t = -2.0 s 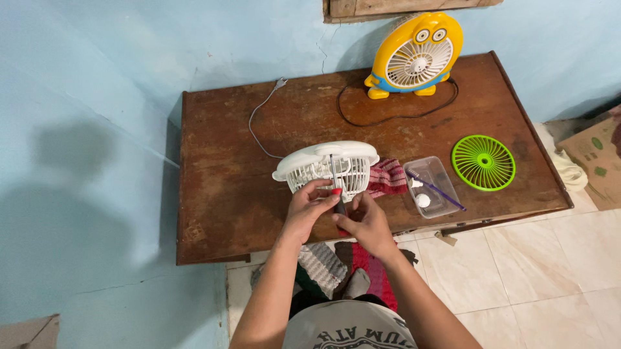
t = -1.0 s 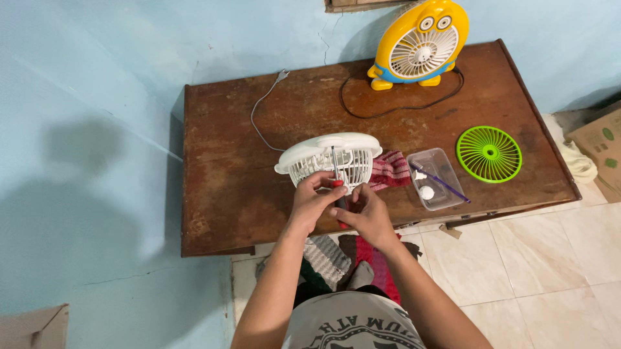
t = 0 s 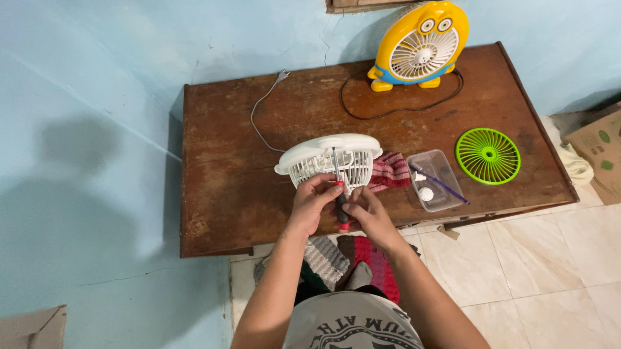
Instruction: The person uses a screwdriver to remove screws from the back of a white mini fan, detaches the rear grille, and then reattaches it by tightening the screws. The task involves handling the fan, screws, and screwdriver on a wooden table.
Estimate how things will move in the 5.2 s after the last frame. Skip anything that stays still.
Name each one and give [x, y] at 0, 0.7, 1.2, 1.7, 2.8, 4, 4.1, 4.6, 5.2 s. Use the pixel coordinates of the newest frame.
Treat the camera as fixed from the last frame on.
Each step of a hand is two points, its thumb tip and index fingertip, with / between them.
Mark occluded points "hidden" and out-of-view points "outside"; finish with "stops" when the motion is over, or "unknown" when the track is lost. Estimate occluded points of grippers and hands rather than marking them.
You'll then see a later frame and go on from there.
white mini fan: [329, 160] [329, 160] [331, 161] [336, 160] [329, 164] [335, 171] stops
red and black screwdriver: [341, 198] [342, 197] [343, 197] [344, 196] [352, 193] [369, 182] [368, 184] [373, 181] [370, 185]
left hand: [339, 187]/[339, 180] [344, 194]/[341, 182] [345, 191]/[342, 181] [346, 190]/[339, 178] [333, 177]/[330, 170] [333, 161]/[325, 152] stops
right hand: [347, 209]/[354, 203] [338, 211]/[358, 203] [337, 213]/[359, 200] [345, 214]/[361, 203] [361, 192]/[356, 195] [363, 188]/[371, 181] [363, 188]/[364, 194] [368, 190]/[370, 188] [369, 189]/[364, 189]

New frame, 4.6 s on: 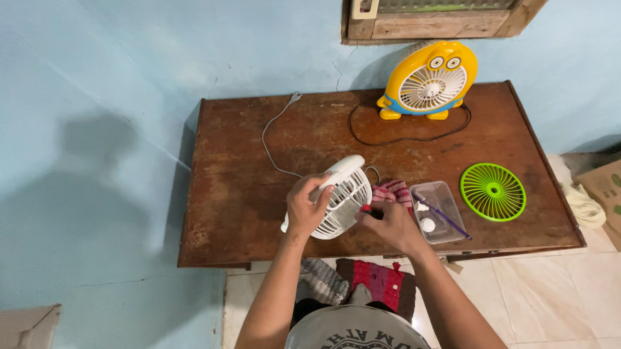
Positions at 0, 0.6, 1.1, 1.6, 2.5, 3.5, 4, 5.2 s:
red and black screwdriver: [369, 209] [365, 213] [366, 216] [368, 218] [366, 216] [360, 231] [352, 238] [352, 232]
right hand: [362, 218]/[365, 216] [363, 218]/[359, 217] [365, 223]/[364, 221] [360, 223]/[371, 218] [361, 224]/[366, 222] [360, 221]/[349, 230] [355, 227]/[342, 234] [343, 228]/[344, 229]

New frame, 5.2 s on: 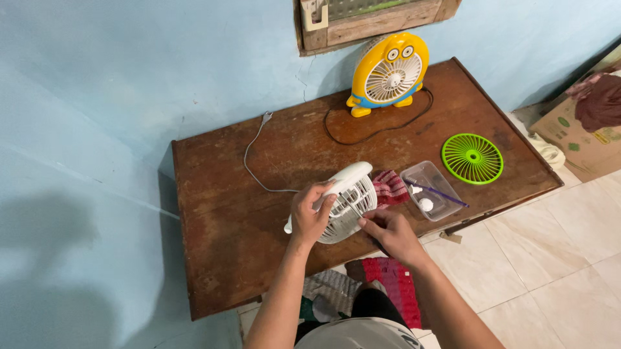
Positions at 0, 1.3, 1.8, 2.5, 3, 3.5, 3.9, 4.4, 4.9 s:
red and black screwdriver: [367, 222] [378, 213] [378, 211] [378, 199] [371, 208] [369, 208] [368, 207] [380, 200] [370, 192]
left hand: [336, 194]/[331, 187] [337, 188]/[329, 180] [333, 190]/[326, 183] [335, 188]/[329, 182] [331, 185]/[327, 177] [331, 184]/[326, 177] [332, 186]/[327, 178] [346, 188]/[334, 175] [332, 186]/[319, 178]
right hand: [358, 220]/[358, 221] [367, 205]/[368, 220] [373, 200]/[367, 213] [377, 206]/[377, 198] [371, 205]/[370, 212] [369, 209]/[364, 216] [374, 200]/[364, 209] [380, 206]/[379, 199] [374, 189]/[371, 189]

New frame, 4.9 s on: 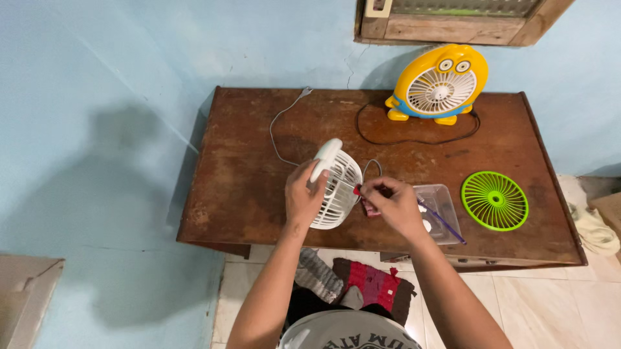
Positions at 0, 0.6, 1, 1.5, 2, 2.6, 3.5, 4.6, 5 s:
white mini fan: [333, 186] [307, 181] [320, 197] [322, 193] [305, 187] stops
red and black screwdriver: [360, 191] [309, 170] [274, 184] [274, 188] [269, 191] [269, 187] [270, 194] stops
left hand: [326, 171]/[319, 160] [271, 180]/[272, 171] [267, 201]/[272, 196] [268, 202]/[275, 199] [264, 192]/[267, 183] [270, 190]/[267, 183] [267, 195]/[266, 187] stops
right hand: [364, 189]/[363, 189] [305, 166]/[320, 157] [269, 188]/[277, 174] [266, 194]/[274, 178] [263, 199]/[267, 184] [270, 202]/[275, 187] [271, 207]/[272, 187] [270, 198]/[273, 188] [271, 205]/[277, 192]

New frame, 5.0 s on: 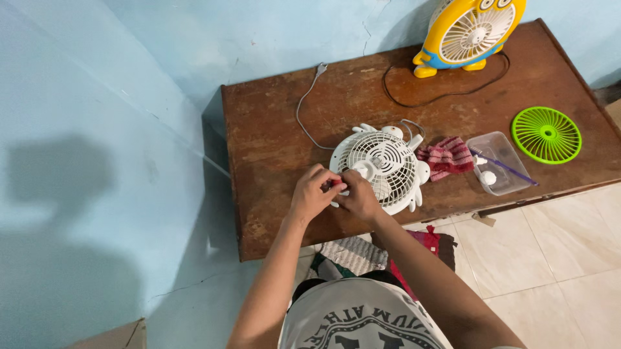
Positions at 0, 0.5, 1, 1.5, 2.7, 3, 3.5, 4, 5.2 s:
white mini fan: [376, 170] [376, 170] [376, 170] [376, 170] [376, 170] [376, 170] [376, 170] [376, 170] [392, 166]
red and black screwdriver: [337, 183] [336, 179] [335, 180] [335, 178] [338, 180] [337, 181] [339, 180] [342, 177] [436, 204]
left hand: [343, 186]/[337, 180] [346, 183]/[339, 174] [344, 183]/[335, 175] [338, 182]/[337, 170] [341, 182]/[339, 173] [341, 184]/[344, 173] [341, 182]/[343, 172] [343, 181]/[340, 170] [392, 199]/[410, 181]
right hand: [336, 195]/[338, 180] [335, 190]/[338, 178] [336, 190]/[334, 178] [334, 187]/[335, 174] [335, 190]/[336, 175] [336, 192]/[335, 177] [335, 190]/[334, 177] [341, 189]/[339, 172] [426, 207]/[440, 200]

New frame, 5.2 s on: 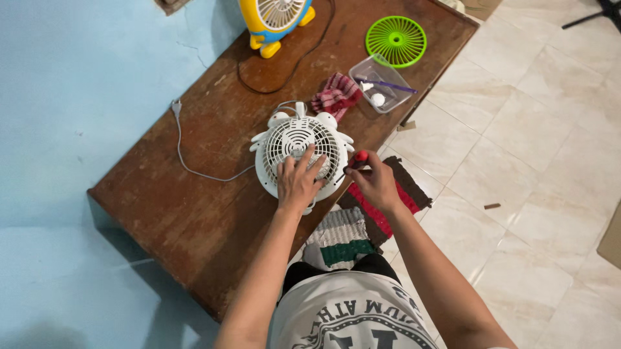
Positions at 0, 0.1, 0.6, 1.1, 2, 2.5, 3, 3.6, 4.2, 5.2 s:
red and black screwdriver: [356, 162] [355, 165] [349, 169] [346, 176] [349, 175] [349, 172] [346, 172] [344, 175] [339, 175] [350, 180]
left hand: [322, 182]/[324, 159] [322, 179]/[324, 157] [342, 166]/[351, 155] [349, 184]/[349, 168] [346, 176]/[351, 168] [349, 175]/[347, 168] [350, 178]/[346, 168] [349, 179]/[344, 171] [349, 177]/[344, 169] [344, 181]/[355, 171]
right hand: [350, 170]/[357, 157] [350, 174]/[356, 158] [345, 182]/[348, 161] [343, 184]/[348, 168] [343, 180]/[353, 174] [347, 181]/[348, 167] [344, 182]/[349, 168] [337, 185]/[345, 170] stops

